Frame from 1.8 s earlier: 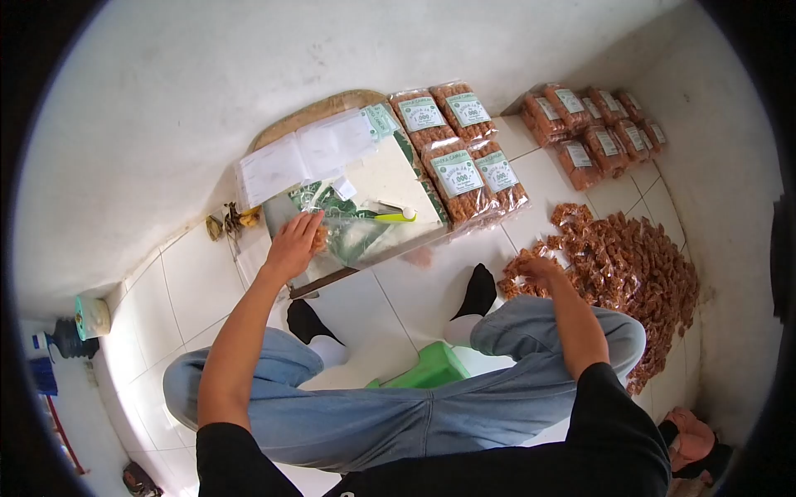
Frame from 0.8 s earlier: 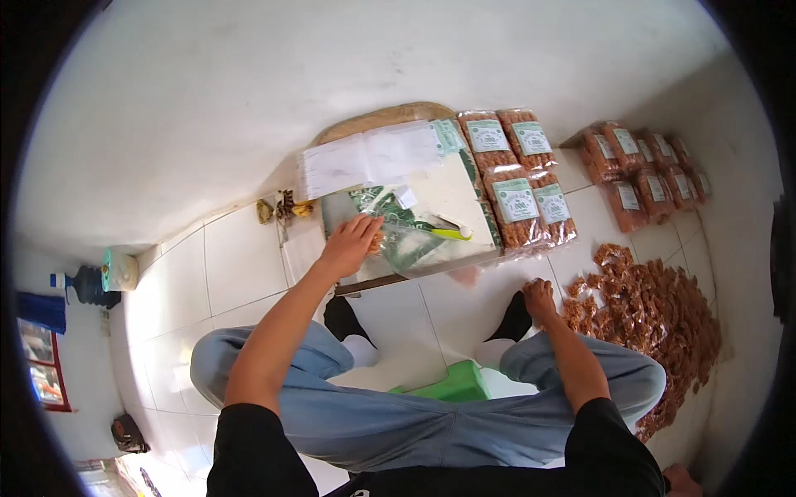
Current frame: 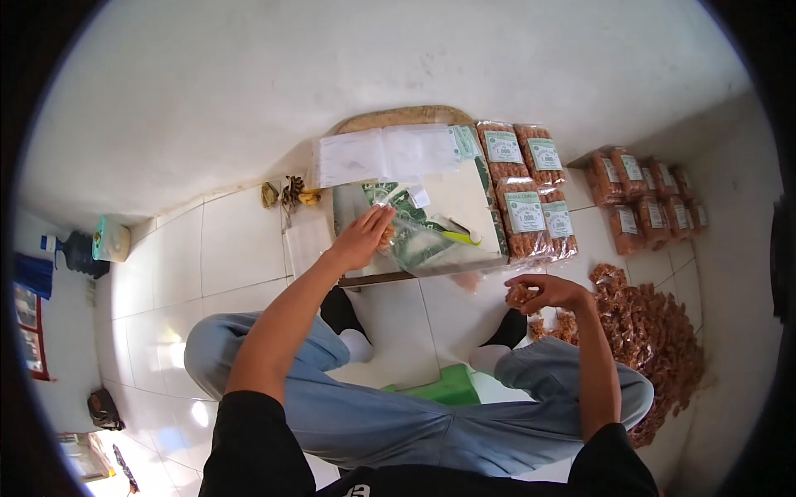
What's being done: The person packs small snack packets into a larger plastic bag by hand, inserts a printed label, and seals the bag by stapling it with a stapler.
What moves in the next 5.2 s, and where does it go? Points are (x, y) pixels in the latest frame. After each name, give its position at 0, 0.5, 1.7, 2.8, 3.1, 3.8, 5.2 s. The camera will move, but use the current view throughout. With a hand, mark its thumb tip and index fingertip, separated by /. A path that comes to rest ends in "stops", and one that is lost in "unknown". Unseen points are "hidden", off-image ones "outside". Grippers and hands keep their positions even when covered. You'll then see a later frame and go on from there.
clear plastic bag with snack packets: (413, 241) (415, 245) (405, 243) (404, 234) (400, 230) (401, 230) (405, 224)
bunch of small brown snack packets: (519, 296) (496, 303) (427, 255) (403, 225) (396, 221) stops
left hand: (369, 243)/(390, 210) (368, 244)/(388, 210) (366, 243)/(390, 208) (368, 243)/(381, 203) (373, 224)/(348, 190) (372, 211)/(343, 192) (394, 225)/(387, 193)
right hand: (524, 311)/(508, 286) (496, 318)/(486, 287) (442, 248)/(422, 248) (415, 226)/(420, 224) (412, 235)/(414, 226) (414, 226)/(416, 213) (407, 231)/(397, 211)

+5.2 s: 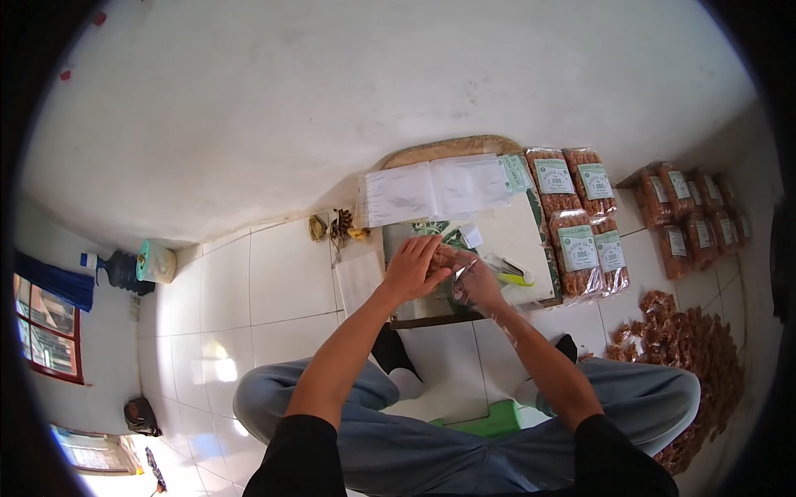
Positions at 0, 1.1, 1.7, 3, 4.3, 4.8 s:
clear plastic bag with snack packets: (458, 268) (455, 271) (450, 271) (440, 274) stops
bunch of small brown snack packets: (453, 261) (446, 263) (441, 265) (430, 265) hidden hidden
left hand: (446, 269)/(439, 236) (449, 278)/(443, 241) (446, 288)/(434, 238) (415, 250)/(386, 235) (421, 246)/(408, 255) (426, 278)/(401, 283)
right hand: (460, 276)/(449, 254) (446, 279)/(439, 252) (437, 266)/(438, 251) (449, 274)/(444, 265) (438, 280)/(441, 261) (436, 303)/(435, 296)

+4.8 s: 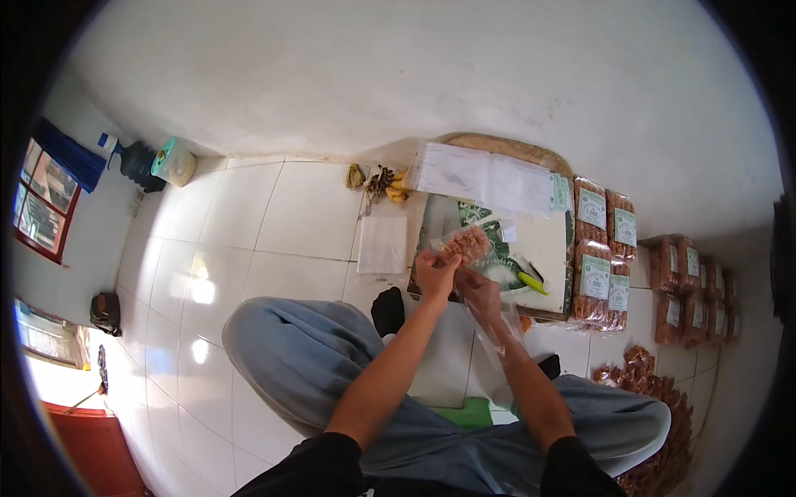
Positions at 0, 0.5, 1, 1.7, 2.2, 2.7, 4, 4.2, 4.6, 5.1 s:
clear plastic bag with snack packets: (470, 255) (471, 255) (475, 257) (477, 252) (473, 255) (477, 251) (500, 272) stops
left hand: (458, 254)/(430, 251) (464, 259)/(458, 265) (464, 257)/(459, 265) (456, 251)/(450, 266) (443, 251)/(443, 257) (455, 246)/(443, 234) (470, 253)/(505, 244) (463, 253)/(504, 238) (462, 249)/(506, 232) (445, 274)/(485, 246)
right hand: (459, 280)/(459, 273) (458, 276)/(459, 266) (472, 273)/(475, 263) (475, 265)/(477, 259) (480, 263)/(484, 261) (480, 257)/(485, 253) (503, 362)/(512, 349) (525, 364)/(529, 362) (595, 387)/(600, 373) (591, 377)/(602, 370)

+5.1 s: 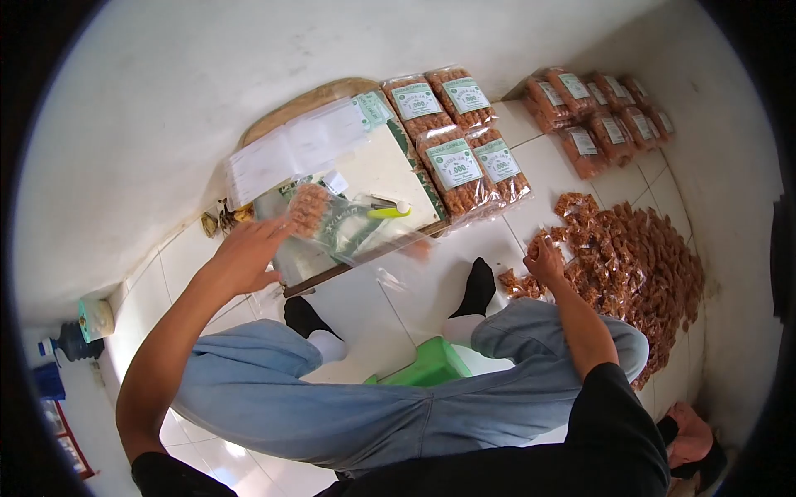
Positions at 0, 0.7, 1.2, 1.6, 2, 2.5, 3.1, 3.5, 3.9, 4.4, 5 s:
bunch of small brown snack packets: (537, 248) (509, 228) (328, 235) (256, 202) (254, 184) (255, 200) (298, 173) (488, 138) (556, 250) (533, 233) (487, 239)
left hand: (274, 276)/(291, 225) (280, 275)/(282, 220) (297, 240)/(316, 221) (226, 209)/(245, 192) (224, 202)/(232, 186) (248, 204)/(250, 185) (276, 168)/(281, 155) (341, 290)/(326, 239) (317, 315)/(306, 266) (309, 302)/(300, 255) (310, 310)/(298, 265)
right hand: (527, 255)/(536, 241) (502, 236)/(510, 208) (320, 267)/(322, 169) (329, 124)/(325, 154) (273, 162)/(281, 164) (255, 215)/(264, 157) (298, 208)/(294, 156) (489, 160)/(490, 138) (553, 231)/(552, 236) (525, 227)/(527, 232) (482, 251)/(485, 231)

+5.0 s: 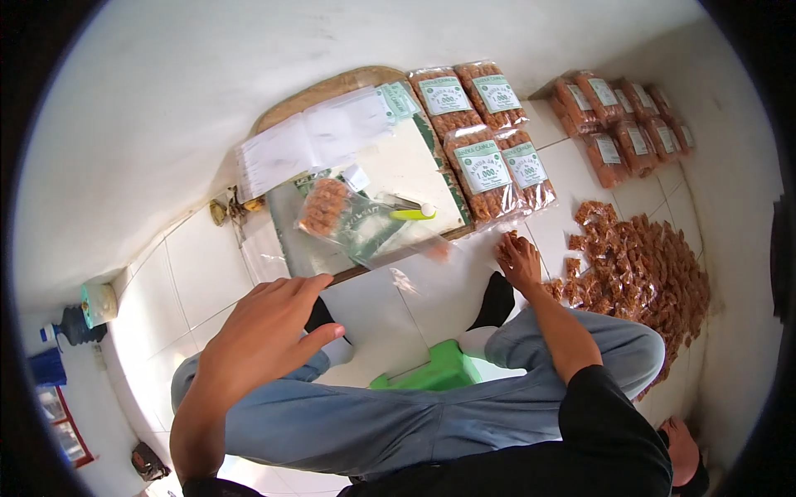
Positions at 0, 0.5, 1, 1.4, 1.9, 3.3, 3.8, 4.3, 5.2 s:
bunch of small brown snack packets: (509, 245) (502, 253) (442, 325) (401, 354) (384, 335) (458, 281) (417, 263) (371, 239) (355, 256)
left hand: (336, 332)/(321, 280) (412, 379)/(389, 339) (455, 329)/(438, 296) (401, 348)/(403, 313) (397, 340)/(381, 304) (433, 302)/(423, 308) (429, 309)/(425, 307) (440, 313)/(436, 307) (334, 217)/(324, 194)
right hand: (502, 257)/(507, 237) (491, 263)/(496, 250) (437, 346)/(445, 287) (425, 382)/(401, 321) (406, 369)/(386, 316) (451, 294)/(466, 266) (432, 259)/(417, 256) (372, 252)/(374, 229) (362, 272)/(347, 234)

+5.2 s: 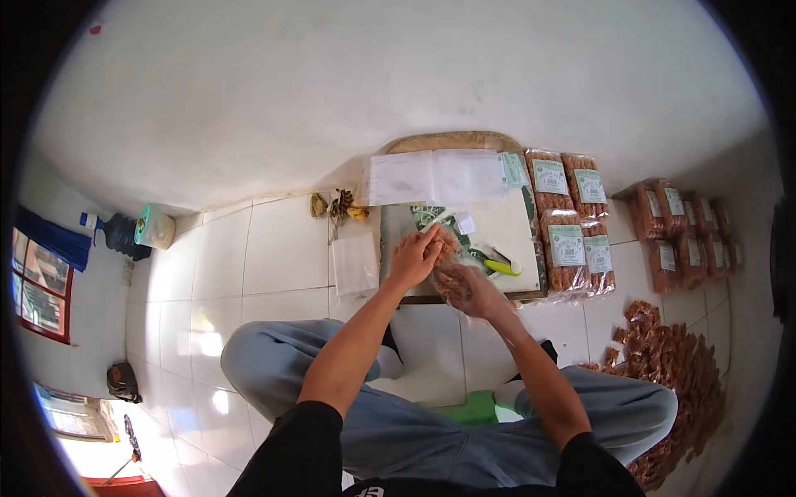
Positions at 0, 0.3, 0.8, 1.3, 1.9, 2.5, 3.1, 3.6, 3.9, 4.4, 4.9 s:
bunch of small brown snack packets: hidden hidden hidden hidden hidden hidden hidden (584, 374) (610, 356) (595, 347) (585, 334)
left hand: (440, 247)/(436, 225) (441, 245)/(436, 224) (453, 254)/(429, 223) stops
right hand: (451, 299)/(451, 264) (449, 301)/(447, 268) (459, 292)/(465, 263) (457, 287)/(454, 265) (469, 284)/(457, 271) (614, 343)/(617, 334) (606, 353)/(623, 344) (592, 363)/(589, 367) (587, 347)/(602, 343) (575, 338)/(594, 337) (574, 337)/(598, 322)

